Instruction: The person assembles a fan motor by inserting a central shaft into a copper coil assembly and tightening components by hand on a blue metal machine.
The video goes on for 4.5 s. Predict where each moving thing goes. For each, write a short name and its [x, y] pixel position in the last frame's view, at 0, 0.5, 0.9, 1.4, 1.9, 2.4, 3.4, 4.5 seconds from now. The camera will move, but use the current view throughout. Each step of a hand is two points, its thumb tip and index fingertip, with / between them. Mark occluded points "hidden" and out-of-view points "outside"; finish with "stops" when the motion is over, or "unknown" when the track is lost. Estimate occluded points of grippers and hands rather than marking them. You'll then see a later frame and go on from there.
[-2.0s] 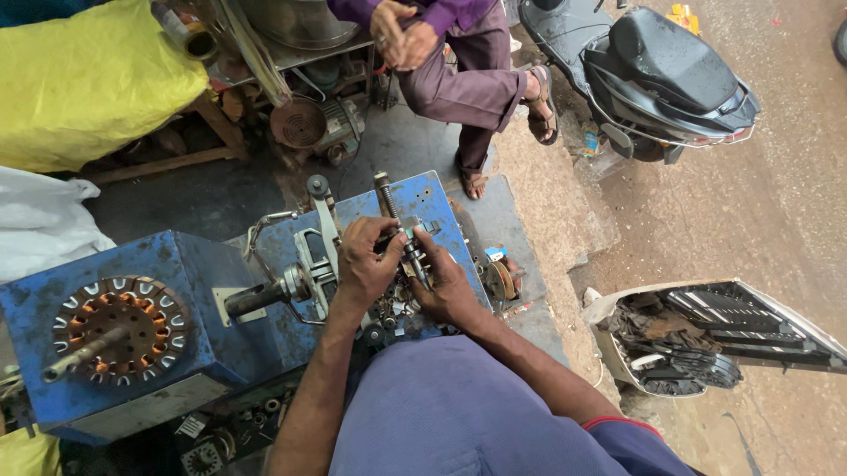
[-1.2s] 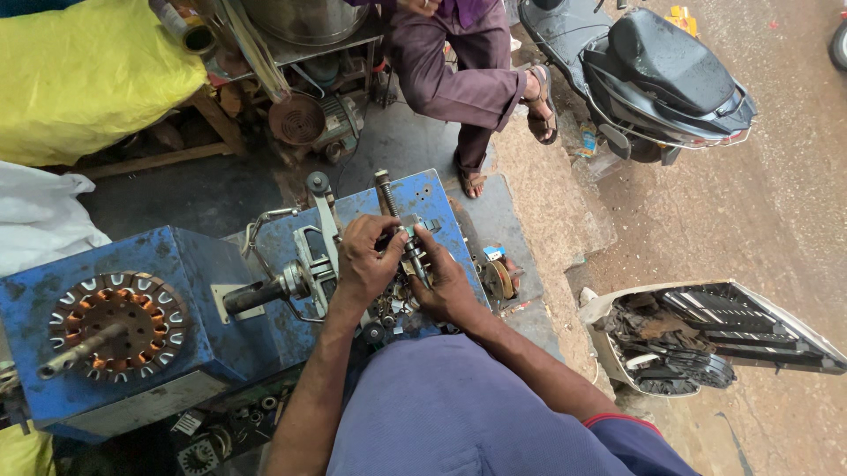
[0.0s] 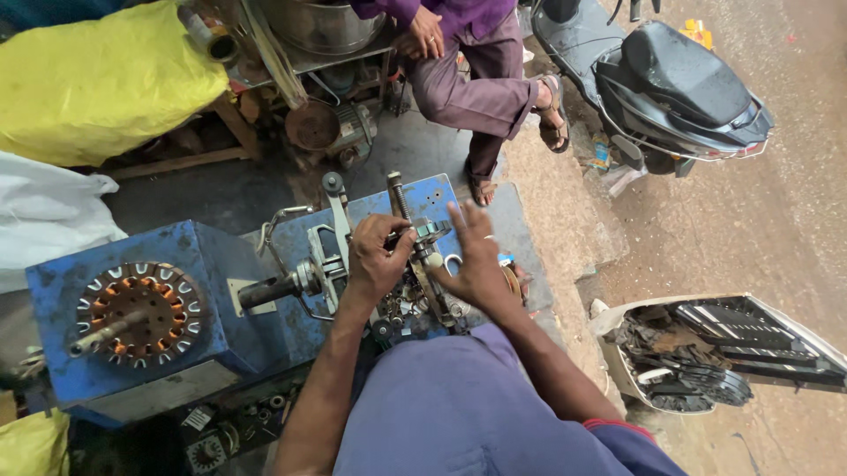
right hand: [433, 268]/[459, 205] [421, 279]/[448, 219] [422, 284]/[454, 221] [424, 279]/[446, 222] [421, 275]/[435, 220] stops

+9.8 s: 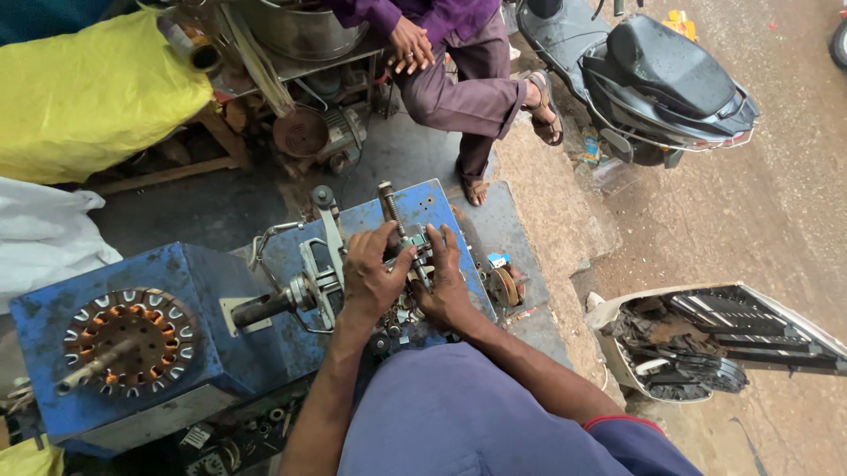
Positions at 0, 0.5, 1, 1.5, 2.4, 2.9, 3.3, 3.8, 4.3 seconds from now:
left hand: [414, 249]/[393, 224] [414, 254]/[394, 223] [412, 254]/[395, 222] [407, 249]/[390, 223] [400, 249]/[383, 224] [399, 252]/[375, 219] [401, 253]/[389, 235] stops
right hand: [415, 280]/[433, 226] [418, 280]/[433, 226] [418, 280]/[431, 226] [417, 280]/[432, 225] [617, 215]/[691, 180] [660, 224]/[763, 214] [416, 296]/[445, 224] [413, 284]/[436, 229] [415, 284]/[436, 228]

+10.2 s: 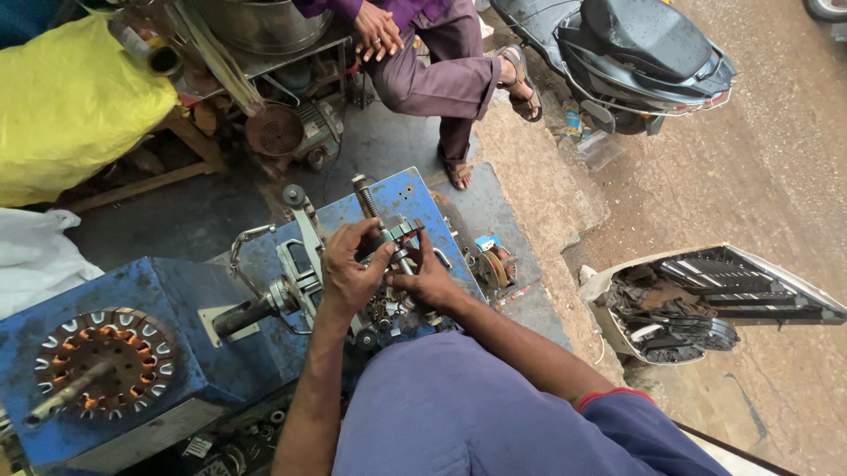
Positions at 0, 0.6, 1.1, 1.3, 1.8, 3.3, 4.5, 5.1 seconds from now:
left hand: [390, 246]/[377, 221] [383, 237]/[369, 217] [382, 236]/[368, 216] [382, 236]/[368, 216] [383, 236]/[369, 216] [381, 234]/[364, 212] [377, 230]/[359, 206] [377, 229]/[359, 205]
right hand: [390, 279]/[420, 226] [389, 279]/[413, 223] [390, 277]/[417, 222] [389, 277]/[416, 223] [389, 277]/[416, 222] [388, 271]/[432, 208] [390, 272]/[427, 208] [389, 273]/[422, 212]

